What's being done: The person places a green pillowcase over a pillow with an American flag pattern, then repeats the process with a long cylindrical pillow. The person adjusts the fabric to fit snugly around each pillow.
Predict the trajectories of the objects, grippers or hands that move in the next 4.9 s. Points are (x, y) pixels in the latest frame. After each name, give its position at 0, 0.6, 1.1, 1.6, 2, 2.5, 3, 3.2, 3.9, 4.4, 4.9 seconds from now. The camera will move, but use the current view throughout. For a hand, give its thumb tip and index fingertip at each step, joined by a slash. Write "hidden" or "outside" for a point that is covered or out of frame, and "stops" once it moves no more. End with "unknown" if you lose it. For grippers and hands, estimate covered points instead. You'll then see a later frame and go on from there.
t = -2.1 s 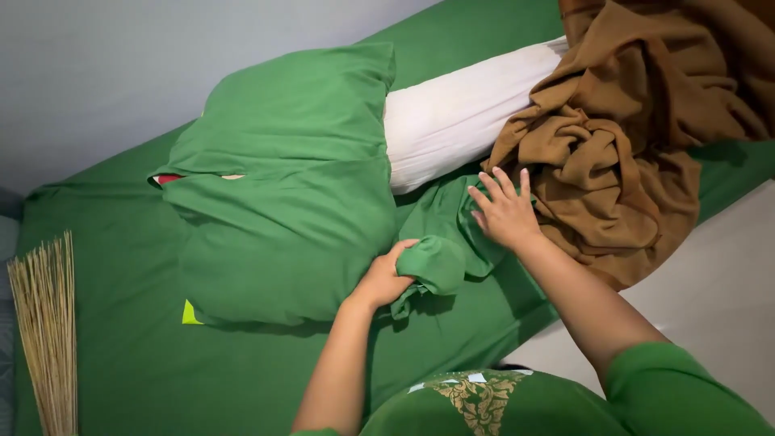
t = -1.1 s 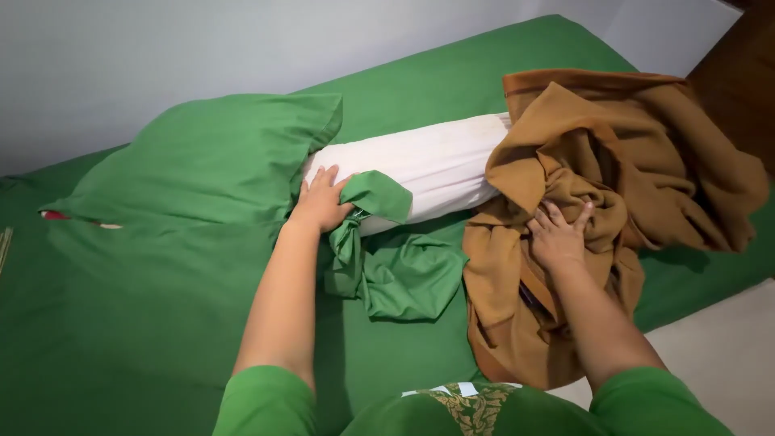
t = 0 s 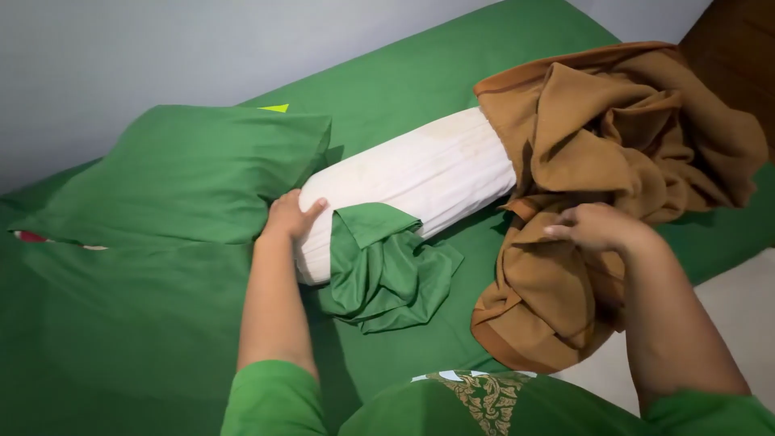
white cylindrical bolster pillow: (424, 179) (430, 203) (397, 138) (401, 157) (398, 152) stops
green bolster pillowcase: (387, 269) (387, 269) (387, 269) (387, 269) (387, 269) (387, 269) (405, 317) (444, 301) (349, 224) (334, 254) (310, 245)
brown blanket: (599, 182) (599, 182) (599, 182) (599, 182) (581, 185) (603, 120) (572, 144) stops
left hand: (324, 200)/(301, 195) (368, 245)/(357, 261) (337, 278)/(335, 300) (349, 246)/(345, 260) (321, 236)/(312, 240) (329, 249)/(314, 233) (329, 285)/(297, 250) (335, 290)/(297, 254) (336, 304)/(304, 253) (307, 326)/(271, 275) (228, 276)/(234, 253)
right hand: (546, 230)/(558, 228) (466, 177)/(480, 183) (423, 156)/(436, 121) (484, 249)/(468, 225) (538, 210)/(528, 206) (602, 146)/(603, 106) (429, 314)/(423, 300) (450, 266)/(456, 258) (376, 242)/(351, 188) (368, 268)/(393, 227) (391, 202)/(392, 192)

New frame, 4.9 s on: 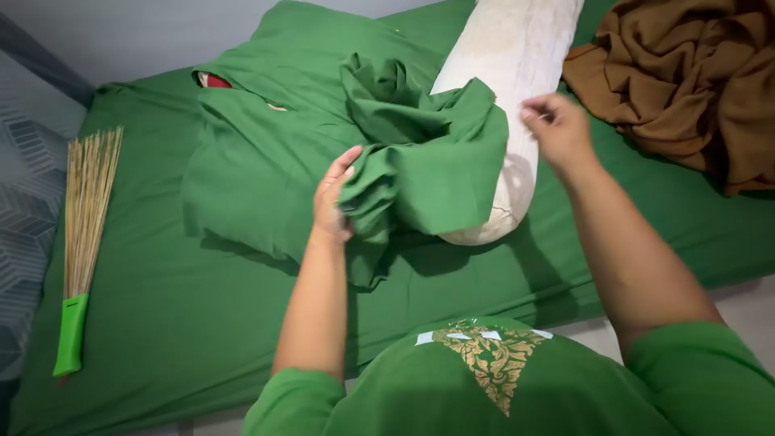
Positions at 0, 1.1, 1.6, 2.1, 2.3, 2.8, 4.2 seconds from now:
white cylindrical bolster pillow: (515, 79) (515, 79) (515, 79) (528, 97) (576, 126) (606, 136) (651, 133)
green bolster pillowcase: (418, 157) (427, 140) (379, 152) (401, 164) (417, 183) (458, 193) (491, 189)
left hand: (351, 171)/(354, 151) (392, 160)/(396, 151) (310, 148)/(233, 137) (380, 191)/(346, 140) (394, 179)/(371, 137) (480, 203)/(449, 157) (515, 163)/(520, 136)
right hand: (522, 112)/(525, 102) (441, 202)/(442, 144) (467, 233)/(469, 174) (553, 197)/(546, 172) (694, 213)/(663, 190) (676, 141)/(707, 118) (553, 179)/(552, 158)

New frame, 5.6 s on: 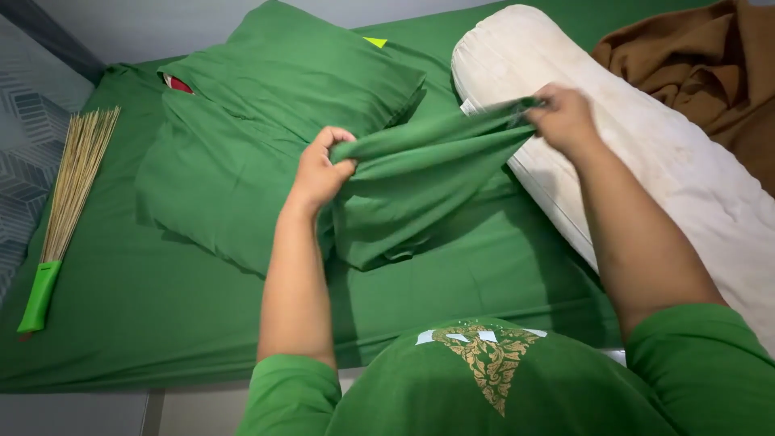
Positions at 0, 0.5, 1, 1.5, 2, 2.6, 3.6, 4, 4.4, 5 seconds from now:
white cylindrical bolster pillow: (642, 170) (642, 170) (642, 170) (642, 170) (642, 170) (645, 173) (485, 239) (481, 235) (476, 261) (475, 270)
green bolster pillowcase: (418, 182) (430, 200) (459, 284) (442, 128) (429, 119) (428, 129) (418, 78) (419, 77) (421, 99) (420, 103)
left hand: (345, 173)/(353, 147) (387, 240)/(386, 229) (431, 266)/(434, 266) (408, 168)/(416, 155) (407, 175)/(411, 164) (427, 175)/(411, 196) (391, 231)/(391, 223) (355, 195)/(354, 187) (381, 137)/(389, 134) (358, 156)/(363, 154)
right hand: (545, 110)/(535, 100) (492, 172)/(488, 165) (443, 271)/(438, 260) (443, 76)/(466, 16) (513, 165)/(536, 108) (555, 147)/(563, 144) (395, 136)/(413, 108) (431, 156)/(411, 139) (423, 209)/(389, 196) (417, 161)/(441, 145)

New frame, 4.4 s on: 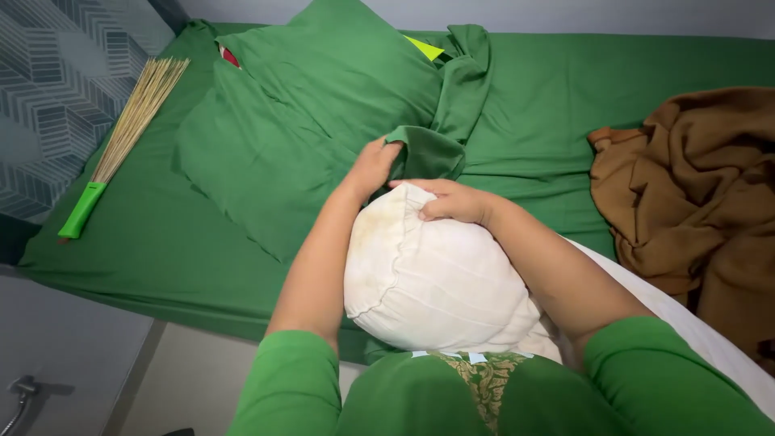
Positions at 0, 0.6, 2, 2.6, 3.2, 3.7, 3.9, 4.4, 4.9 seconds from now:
white cylindrical bolster pillow: (466, 285) (463, 293) (467, 277) (498, 281) stops
green bolster pillowcase: (451, 115) (452, 118) (453, 116) (452, 123) (447, 126) (433, 146) (431, 148) (424, 149) (421, 160)
left hand: (402, 143)/(412, 141) (378, 155)/(385, 154) (357, 229)/(370, 241) (391, 212)/(376, 214) (382, 230)/(382, 233) (407, 256)/(399, 256) (400, 235)/(386, 229) (423, 249)/(414, 250) (407, 262)/(405, 250)
right hand: (420, 222)/(393, 200) (433, 174)/(465, 163) (448, 169)/(452, 163) (462, 171)/(458, 166) (483, 190)/(488, 164) (437, 184)/(445, 189) (432, 192)/(432, 174) (432, 178)/(431, 176) (453, 156)/(451, 156)

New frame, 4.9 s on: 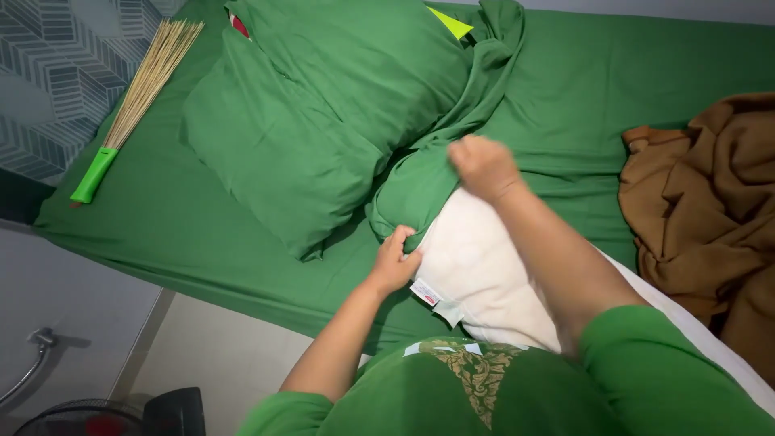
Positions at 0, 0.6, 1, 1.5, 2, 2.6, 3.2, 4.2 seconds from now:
white cylindrical bolster pillow: (503, 285) (506, 278) (514, 280) (521, 275) (557, 302) (510, 300) (491, 313) (500, 323)
green bolster pillowcase: (436, 151) (445, 156) (465, 148) (475, 148) (463, 149) (460, 141) (447, 153) (431, 177)
left hand: (412, 256)/(410, 243) (408, 247)/(401, 245) (439, 239)/(442, 239) (473, 267)/(456, 233) (415, 240)/(413, 244) (403, 212)/(421, 198) (395, 192)/(400, 184) (451, 242)/(454, 233)
right hand: (470, 150)/(469, 151) (489, 178)/(483, 163) (508, 146)/(506, 158) (552, 143)/(540, 148) (456, 209)/(458, 208) (453, 210)/(454, 187) (426, 264)/(419, 237) (471, 219)/(449, 207)

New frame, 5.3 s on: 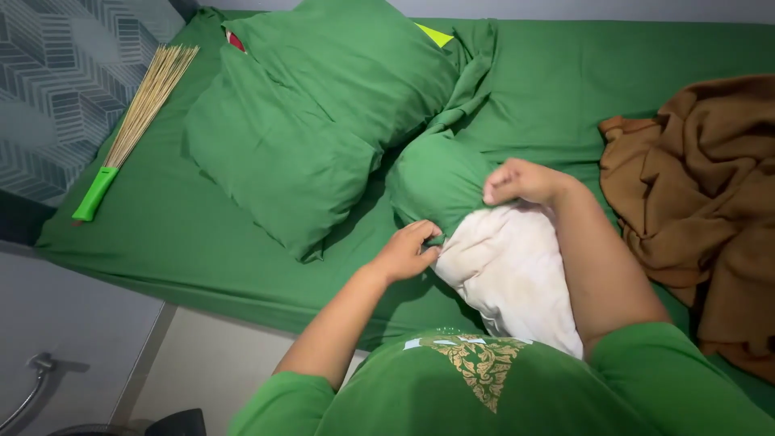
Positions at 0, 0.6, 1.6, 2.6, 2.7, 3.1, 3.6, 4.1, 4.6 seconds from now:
white cylindrical bolster pillow: (521, 272) (561, 287) (608, 236) (575, 248) (585, 259) (595, 258) (592, 254) (588, 271) (557, 272)
green bolster pillowcase: (442, 157) (475, 137) (514, 99) (498, 102) (485, 112) (476, 121) (462, 134) (459, 146) (458, 151)
left hand: (435, 252)/(437, 240) (449, 219)/(432, 204) (479, 146)/(481, 143) (465, 169)/(464, 162) (463, 180)/(461, 178) (471, 182)/(469, 185) (476, 214)/(468, 216) (496, 213)/(497, 210) (473, 261)/(468, 246)
right hand: (488, 204)/(492, 206) (539, 266)/(507, 217) (536, 200)/(528, 173) (545, 151)/(569, 134) (551, 161)/(556, 159) (517, 200)/(510, 162) (480, 204)/(485, 181) (489, 225)/(491, 192) (526, 189)/(543, 182)

